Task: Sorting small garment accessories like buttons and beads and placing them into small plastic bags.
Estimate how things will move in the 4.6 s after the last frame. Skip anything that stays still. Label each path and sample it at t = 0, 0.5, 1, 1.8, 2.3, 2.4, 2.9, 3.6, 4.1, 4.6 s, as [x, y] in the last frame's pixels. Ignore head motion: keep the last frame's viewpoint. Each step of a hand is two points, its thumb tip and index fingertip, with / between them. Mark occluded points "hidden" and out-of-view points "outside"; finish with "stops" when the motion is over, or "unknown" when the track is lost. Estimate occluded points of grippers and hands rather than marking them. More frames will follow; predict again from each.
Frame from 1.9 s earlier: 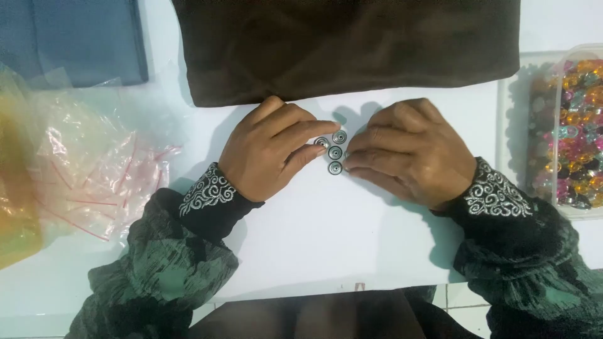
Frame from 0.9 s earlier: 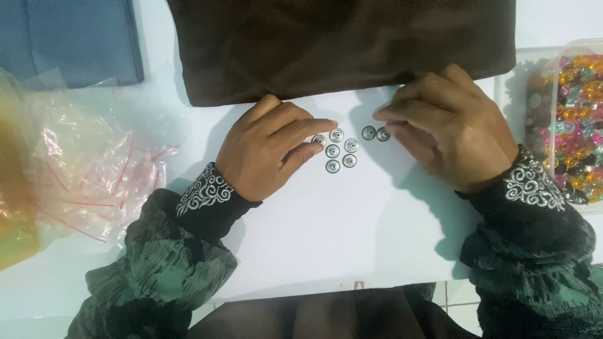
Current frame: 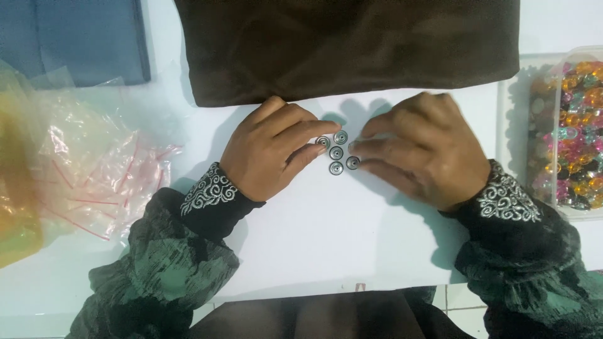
bunch of silver buttons: [339, 152] [337, 150] [336, 166] [390, 125] [388, 125] [389, 125] [386, 128] [385, 129] [388, 126] [369, 129]
left hand: [324, 144]/[336, 126] [324, 141]/[336, 125] [280, 116]/[314, 100] [338, 162]/[343, 155] [332, 151]/[337, 144] stops
right hand: [355, 165]/[354, 152] [366, 141]/[367, 129] [337, 149]/[314, 142] [433, 93]/[404, 83] [414, 120]/[405, 103] [415, 122]/[406, 102] [419, 115]/[415, 106] [398, 134]/[394, 110] [396, 125]/[401, 105] [376, 139]/[384, 124]

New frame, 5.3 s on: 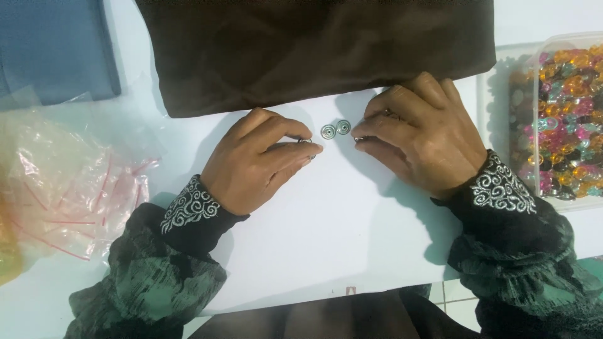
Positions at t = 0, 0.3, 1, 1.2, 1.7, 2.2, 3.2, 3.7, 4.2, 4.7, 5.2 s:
bunch of silver buttons: [340, 130] [341, 129] [331, 132] [312, 148] [306, 151] [374, 129] [374, 129] [367, 143] [363, 141] stops
left hand: [315, 158]/[316, 146] [312, 155]/[316, 148] [310, 154]/[316, 144] [310, 157]/[315, 140] [311, 157]/[311, 138] [317, 149]/[313, 150] [327, 116]/[337, 123] [340, 145]/[346, 132] [337, 144]/[347, 124] [340, 155]/[351, 128] [341, 163]/[351, 139]
right hand: [356, 138]/[360, 129] [363, 137]/[366, 127] [348, 139]/[342, 112] [334, 136]/[323, 124] [351, 140]/[344, 132] [391, 99]/[378, 100] [405, 102]/[391, 95] [377, 129]/[368, 113] [379, 161]/[365, 117] [386, 133]/[370, 110] [374, 137]/[365, 122]

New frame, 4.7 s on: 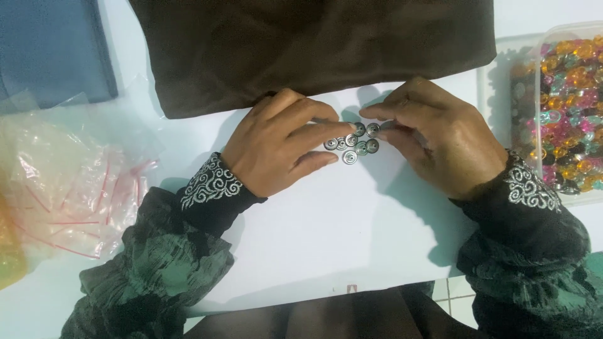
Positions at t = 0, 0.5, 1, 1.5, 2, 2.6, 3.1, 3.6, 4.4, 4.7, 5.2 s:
bunch of silver buttons: [355, 142] [357, 144] [357, 143] [356, 145] [331, 151] [331, 151] [331, 151] [331, 151] [331, 151] [331, 151] hidden
small clear zip bag: hidden hidden hidden hidden hidden hidden [96, 190] [63, 213] [220, 126] [291, 109] [279, 126]
left hand: [336, 154]/[347, 128] [338, 162]/[347, 138] [339, 162]/[345, 132] [336, 163]/[345, 125] [335, 158]/[346, 123] [106, 211]/[3, 169] [114, 197]/[47, 170] [12, 217]/[34, 201] [233, 132]/[220, 116] [273, 117]/[283, 117] [285, 136]/[263, 129]
right hand: [383, 131]/[366, 108] [370, 136]/[361, 121] [375, 169]/[362, 120] [364, 172]/[357, 116] [363, 171]/[349, 113] [232, 188]/[194, 162] [100, 166]/[88, 160] [60, 182]/[52, 186] [253, 128]/[240, 80] [305, 121]/[306, 85] [288, 131]/[282, 124]

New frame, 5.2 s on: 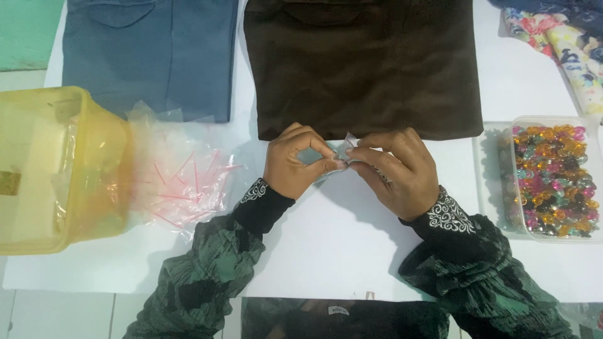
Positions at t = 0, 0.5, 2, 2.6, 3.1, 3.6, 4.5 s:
bunch of silver buttons: hidden hidden hidden [376, 166] [369, 169] [376, 184] [376, 184]
small clear zip bag: [345, 153] [346, 161] [333, 166] [334, 158] [335, 160] [333, 165] [336, 157]
left hand: [345, 162]/[331, 156] [345, 162]/[335, 160] [345, 165]/[344, 151] [363, 168]/[354, 152] [361, 168]/[355, 154] [360, 165]/[350, 156] [362, 168]/[354, 151]
right hand: [351, 157]/[350, 150] [352, 160]/[356, 167] [338, 185]/[329, 169] [382, 189]/[366, 172] [374, 162]/[371, 162] [339, 158]/[325, 157] [380, 160]/[368, 144]

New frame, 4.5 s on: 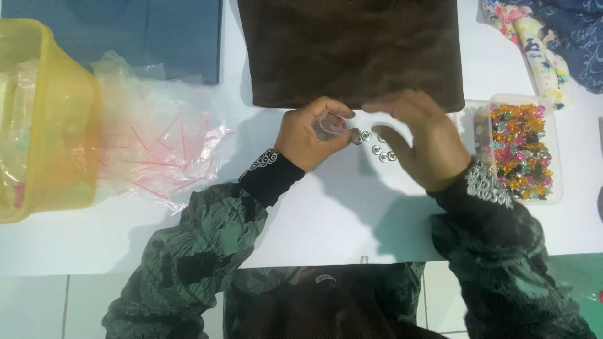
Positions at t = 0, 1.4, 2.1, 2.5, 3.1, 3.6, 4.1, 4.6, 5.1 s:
bunch of silver buttons: [376, 148] [376, 148] [376, 148] [364, 143] [347, 136] [333, 130] stops
right hand: [377, 126]/[367, 109] [374, 126]/[371, 114] [367, 118]/[359, 112] [374, 161]/[364, 149] [371, 148]/[368, 147] [369, 118]/[363, 102] [364, 123]/[356, 115] [390, 167]/[382, 168] [365, 118]/[361, 122]

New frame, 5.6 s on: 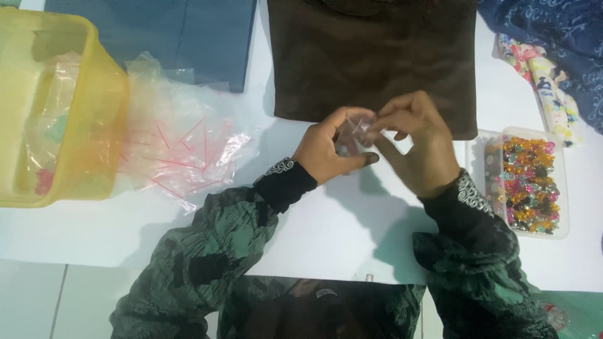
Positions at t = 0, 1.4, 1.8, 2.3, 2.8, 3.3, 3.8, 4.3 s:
bunch of silver buttons: hidden [364, 150] [362, 154] [359, 149] [377, 128] [372, 137] [359, 156] [358, 159]
small clear zip bag: [354, 135] [363, 143] [362, 146] [364, 126] [389, 106] [381, 119] [363, 143] [360, 148]
left hand: [374, 160]/[370, 114] [366, 132]/[363, 129] [366, 133]/[362, 134] [354, 115]/[358, 109] [363, 134]/[364, 115] [358, 140]/[363, 115] [361, 130]/[359, 123] [364, 134]/[360, 133]
right hand: [369, 132]/[374, 129] [373, 135]/[370, 136] [375, 136]/[370, 141] [368, 136]/[364, 138] [391, 120]/[389, 118] [404, 113]/[418, 95] [363, 138]/[364, 138] [374, 135]/[370, 140]

